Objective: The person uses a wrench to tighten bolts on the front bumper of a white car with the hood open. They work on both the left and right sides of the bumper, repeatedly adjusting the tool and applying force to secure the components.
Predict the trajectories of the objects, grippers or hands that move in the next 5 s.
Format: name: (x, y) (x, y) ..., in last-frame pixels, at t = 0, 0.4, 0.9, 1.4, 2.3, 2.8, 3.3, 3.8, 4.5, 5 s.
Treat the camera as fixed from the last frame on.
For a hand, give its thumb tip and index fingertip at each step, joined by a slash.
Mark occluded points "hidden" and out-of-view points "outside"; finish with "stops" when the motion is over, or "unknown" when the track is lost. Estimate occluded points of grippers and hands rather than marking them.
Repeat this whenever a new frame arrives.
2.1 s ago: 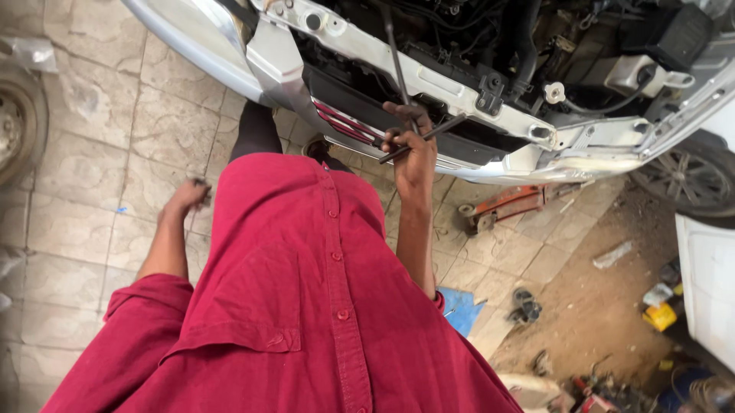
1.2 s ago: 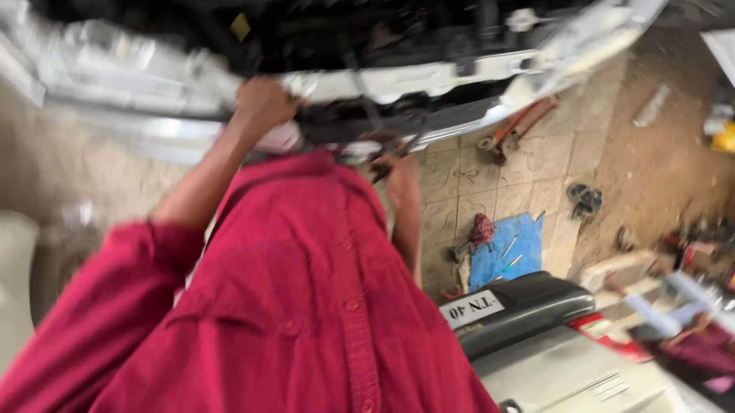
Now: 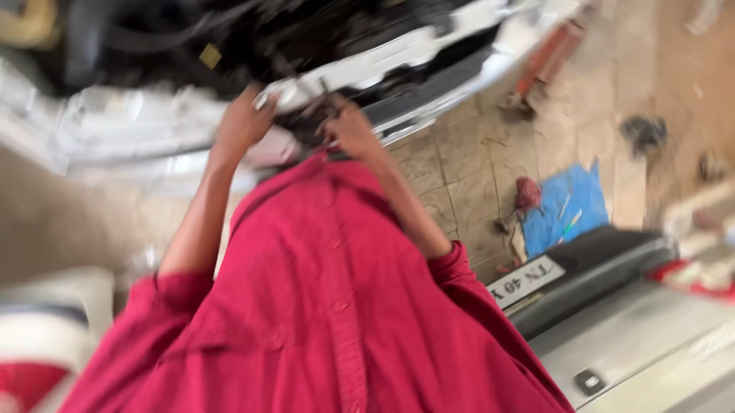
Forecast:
dark metal T-handle socket wrench: (303, 89) (283, 98) (295, 83) (323, 68) (312, 26) (316, 19) (311, 8) (325, 35) (318, 18) (305, 27)
left hand: (276, 97)/(263, 94) (279, 103)/(282, 105) (302, 89)/(306, 95) (277, 89)/(266, 82) (279, 27)/(295, 49) (296, 5)/(313, 17) outside/(322, 2) (311, 11)/(330, 27) (307, 8)/(323, 35) (309, 17)/(321, 26)
right hand: (332, 131)/(317, 117) (327, 140)/(308, 127) (324, 133)/(312, 117) (345, 105)/(333, 89) (298, 28)/(293, 7) (297, 19)/outside (296, 31)/outside (303, 57)/(306, 6) (315, 4)/(302, 34) (291, 41)/outside

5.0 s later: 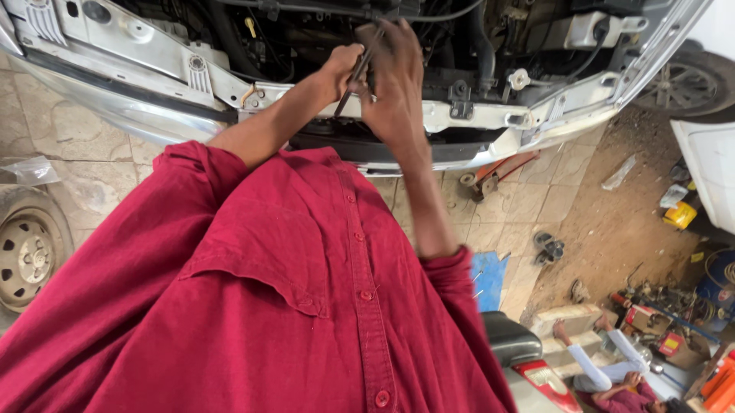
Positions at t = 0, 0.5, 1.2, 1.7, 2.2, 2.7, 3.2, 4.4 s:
dark metal T-handle socket wrench: (362, 63) (361, 58) (365, 23) (390, 21) (393, 24) (427, 46) (429, 73) hidden
left hand: (363, 45)/(370, 58) (358, 83)/(371, 71) (373, 51)/(359, 48) (371, 26)/(379, 28) (340, 31)/(344, 29) unknown
right hand: (353, 85)/(373, 37) (365, 66)/(386, 39) (375, 33)/outside (400, 50)/(408, 44) (428, 26)/(436, 23) (431, 40)/(433, 42) (425, 74)/(418, 81) unknown

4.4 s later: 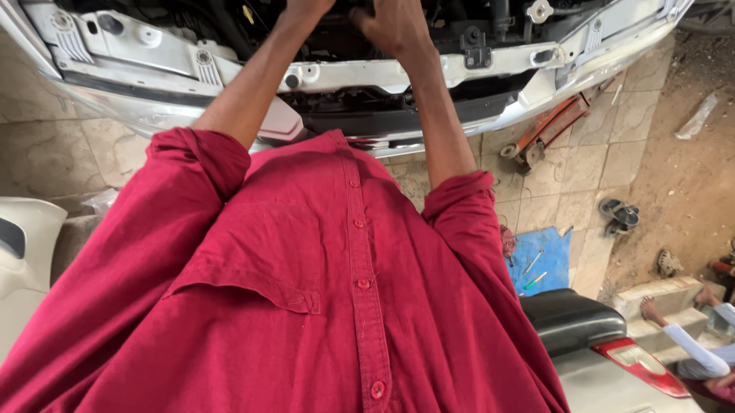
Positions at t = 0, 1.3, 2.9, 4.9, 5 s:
dark metal T-handle socket wrench: hidden (413, 20) (349, 7) (342, 47) (332, 60)

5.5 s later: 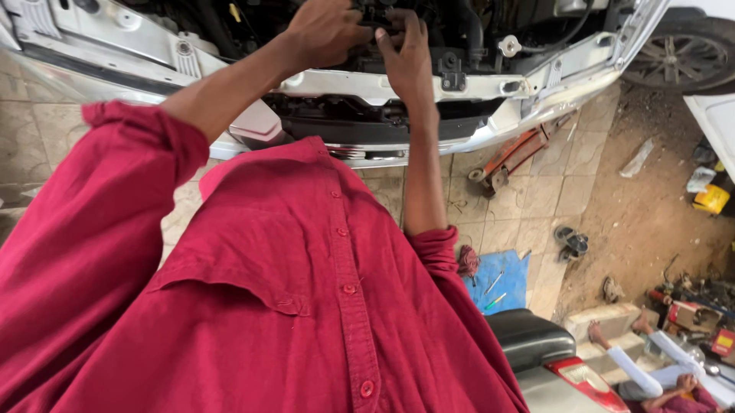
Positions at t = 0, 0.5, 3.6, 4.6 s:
dark metal T-handle socket wrench: (372, 30) outside outside outside
left hand: (345, 39)/(356, 38) (356, 71)/(349, 64) unknown
right hand: (376, 35)/(388, 22) outside outside outside

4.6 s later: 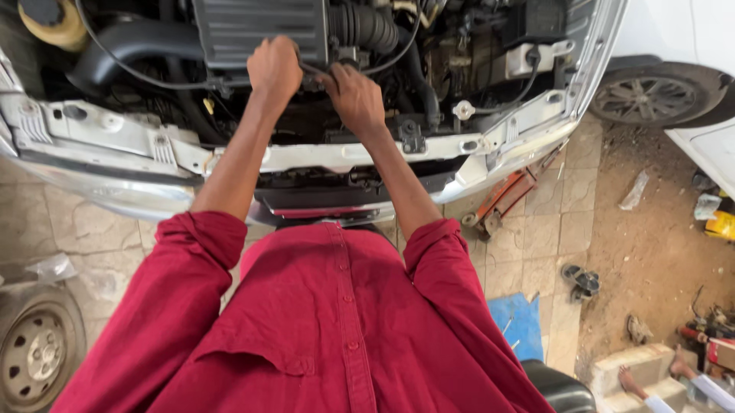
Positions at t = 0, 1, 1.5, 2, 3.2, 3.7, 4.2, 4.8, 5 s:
dark metal T-handle socket wrench: (311, 69) (345, 107) (405, 149) (421, 163) (458, 79) (469, 58) (457, 67) (422, 81) (424, 83)
left hand: (291, 60)/(293, 57) (320, 102)/(305, 61) (391, 152)/(410, 131) (406, 166)/(424, 146) (340, 118)/(329, 105) unknown
right hand: (320, 77)/(335, 77) (352, 124)/(357, 115) (421, 161)/(423, 170) (424, 174)/(437, 151) (458, 85)/(468, 103) (475, 58)/(484, 73) (466, 67)/(476, 80) (430, 86)/(441, 94) (427, 88)/(437, 95)

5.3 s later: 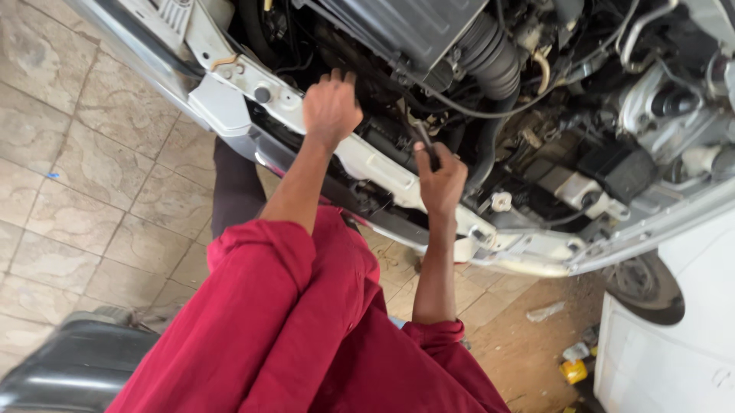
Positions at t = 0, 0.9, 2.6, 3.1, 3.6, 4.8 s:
dark metal T-handle socket wrench: (418, 131) (167, 103) outside outside outside outside
left hand: (350, 100)/(348, 81) (165, 1)/(193, 19) outside unknown
right hand: (421, 146)/(425, 162) (143, 199)/(157, 201) unknown

